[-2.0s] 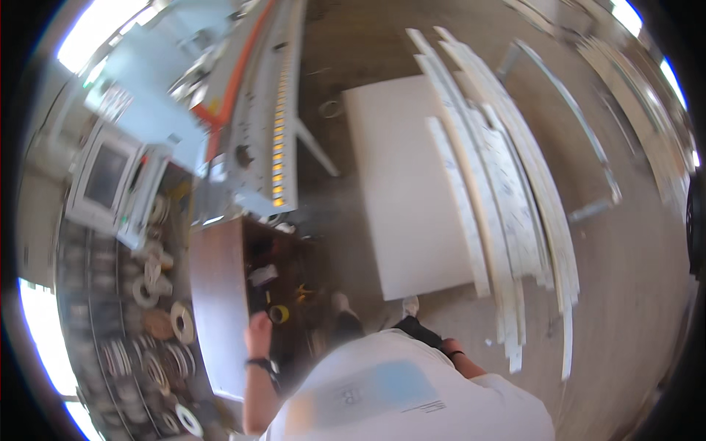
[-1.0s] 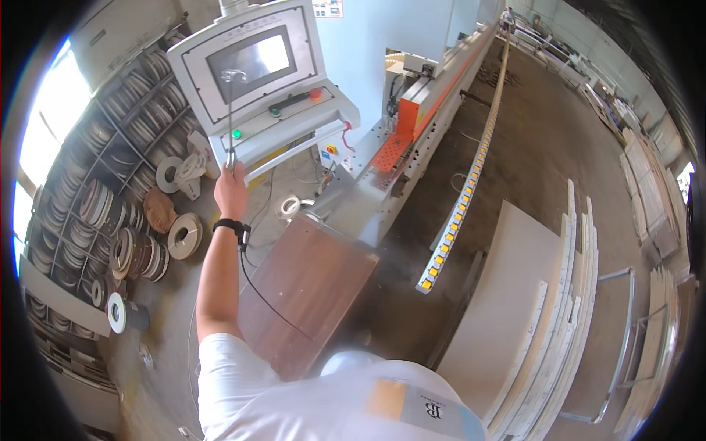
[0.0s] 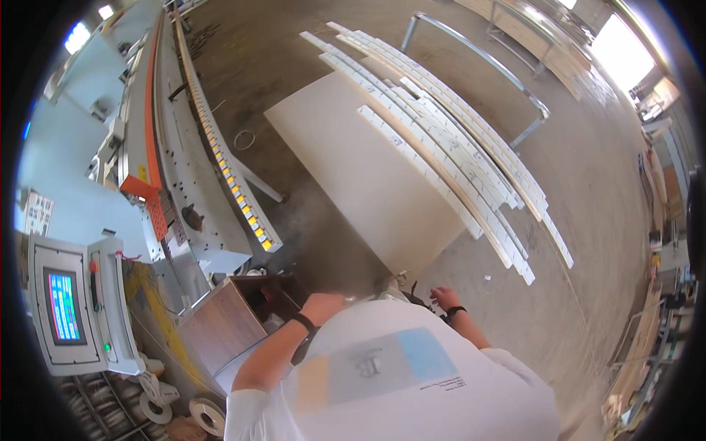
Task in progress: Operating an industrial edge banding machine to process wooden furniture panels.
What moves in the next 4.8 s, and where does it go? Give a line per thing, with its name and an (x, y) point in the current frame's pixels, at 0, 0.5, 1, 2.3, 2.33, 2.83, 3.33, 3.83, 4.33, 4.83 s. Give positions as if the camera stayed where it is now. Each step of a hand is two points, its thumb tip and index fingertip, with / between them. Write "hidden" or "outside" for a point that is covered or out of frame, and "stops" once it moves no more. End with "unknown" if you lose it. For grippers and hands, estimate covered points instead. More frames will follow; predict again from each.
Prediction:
air blow gun with long thin nozzle: (351, 299) (382, 221) (408, 153) (357, 154) (363, 163) (388, 237) (342, 252) (280, 288) (289, 316) (191, 293)
left hand: (341, 300)/(338, 299) (374, 244)/(372, 240) (403, 157)/(394, 162) (360, 166)/(356, 168) (365, 170)/(360, 174) (381, 242)/(381, 241) (343, 251)/(337, 266) (282, 295)/(284, 300) (285, 322)/(283, 312) (196, 298)/(196, 299)
right hand: (431, 287)/(429, 290) (436, 320)/(435, 322) (448, 319)/(445, 321) (446, 332)/(444, 330) (447, 329)/(445, 327) (462, 289)/(459, 291) (450, 307)/(449, 307) (415, 222)/(415, 231) (357, 181)/(363, 195) (361, 212)/(370, 214)

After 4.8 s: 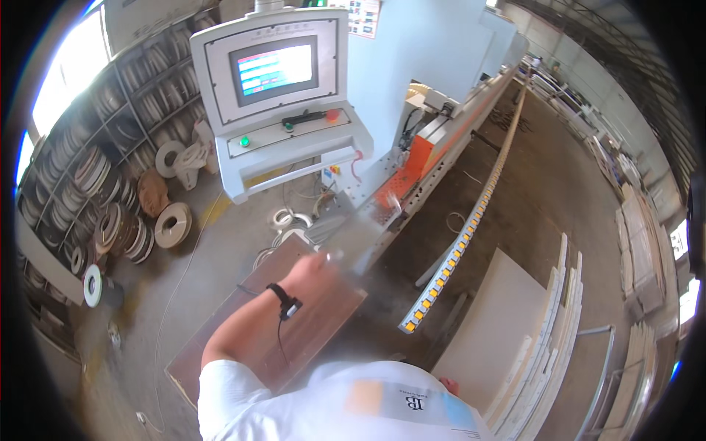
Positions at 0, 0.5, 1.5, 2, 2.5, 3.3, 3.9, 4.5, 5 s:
air blow gun with long thin nozzle: (334, 256) (265, 159) (252, 161) (252, 165) (268, 165) (264, 159) (265, 159) (266, 161) (236, 188)
left hand: (332, 266)/(328, 262) (272, 169)/(274, 179) (259, 168)/(262, 180) (259, 170)/(263, 183) (274, 174)/(274, 187) (270, 167)/(272, 178) (269, 166)/(272, 177) (271, 171)/(268, 175) (244, 191)/(233, 183)
right hand: (438, 372)/(438, 379) (427, 362)/(429, 368) (424, 361)/(427, 363) (423, 363)/(426, 363) (423, 366)/(425, 365) (421, 376)/(424, 372) (423, 384)/(426, 377) (424, 375)/(426, 370) (424, 383)/(425, 378)

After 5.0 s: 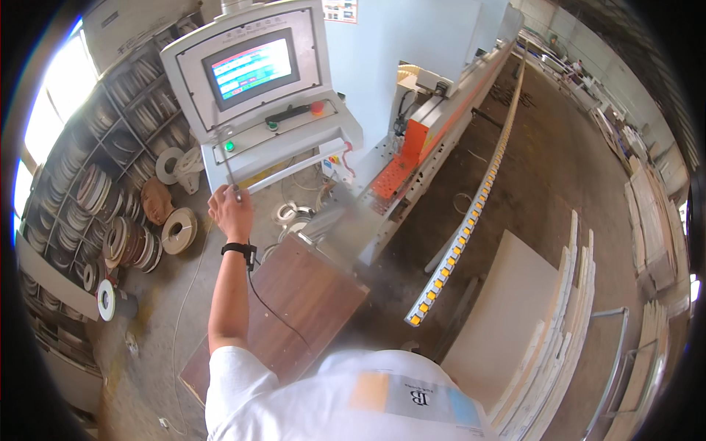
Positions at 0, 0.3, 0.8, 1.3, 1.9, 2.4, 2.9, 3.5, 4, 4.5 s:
air blow gun with long thin nozzle: (235, 187) (236, 204) (236, 204) (236, 204) (236, 204) (236, 204) hidden hidden hidden hidden
left hand: (244, 190)/(232, 183) (296, 245)/(285, 230) (354, 349)/(356, 345) (357, 358)/(353, 360) (375, 396)/(378, 395) (412, 374)/(413, 372) (491, 278)/(494, 278) (471, 322)/(475, 320) (410, 375)/(408, 373) outside
right hand: (436, 373)/(438, 368) (421, 371)/(425, 376) (428, 388)/(425, 388) (444, 374)/(442, 377) (465, 369)/(471, 378) (478, 347)/(481, 350) (477, 333)/(465, 337) (464, 355)/(454, 361) (466, 345)/(462, 346) (460, 340)/(460, 341)

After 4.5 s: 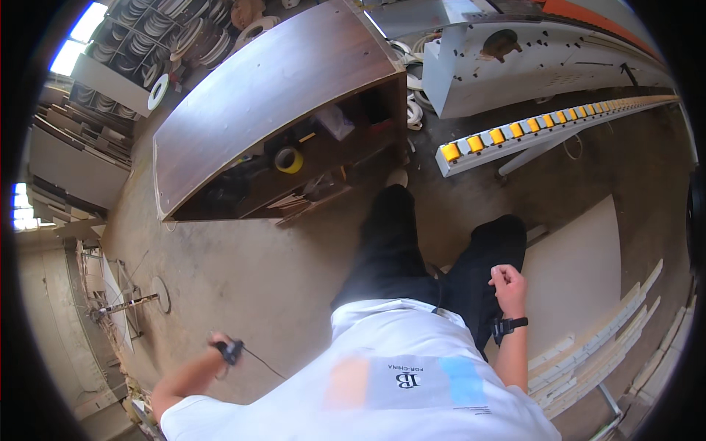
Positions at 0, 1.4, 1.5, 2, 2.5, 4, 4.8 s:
narrow wooden strip with white printed film: (546, 355) (546, 355) (546, 355) (546, 355) (546, 355) (546, 355) (523, 308)
left hand: (244, 352)/(240, 353) (376, 114)/(372, 112) (375, 114)/(371, 113) (368, 118)/(369, 115) (436, 215)/(444, 204) (477, 259)/(481, 259) (436, 219)/(438, 215)
right hand: (494, 266)/(493, 269) (508, 254)/(504, 258) (507, 251)/(504, 253) (508, 239)/(504, 242) (548, 227)/(539, 229) (543, 289)/(544, 286) (515, 306)/(537, 319)

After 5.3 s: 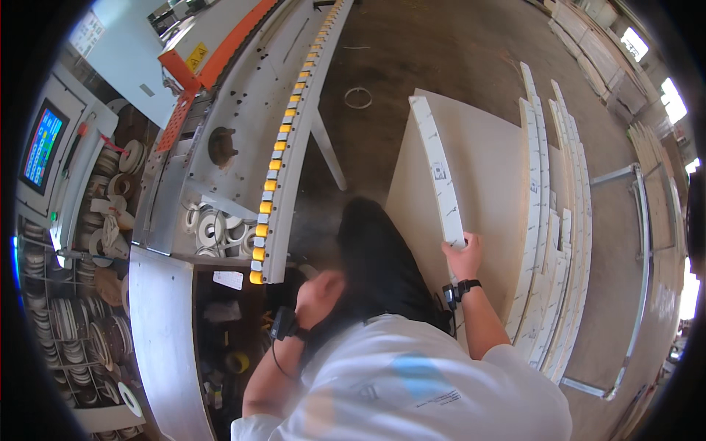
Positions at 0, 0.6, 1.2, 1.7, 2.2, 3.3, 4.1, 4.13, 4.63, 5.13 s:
narrow wooden strip with white printed film: (453, 226) (261, 272) (152, 267) (155, 262) (148, 254) (149, 225) (154, 217) stops
left hand: (340, 282)/(339, 273) (311, 267)/(318, 252) (169, 278)/(158, 265) (168, 248)/(161, 237) (160, 221)/(158, 216) stops
right hand: (445, 242)/(462, 233) (354, 257)/(345, 231) (346, 249)/(345, 227) (349, 251)/(348, 240) (351, 242)/(351, 233) (350, 220)/(349, 209) (341, 220)/(348, 197) (341, 220)/(348, 198) (342, 217)/(348, 208) (341, 213)/(348, 202)

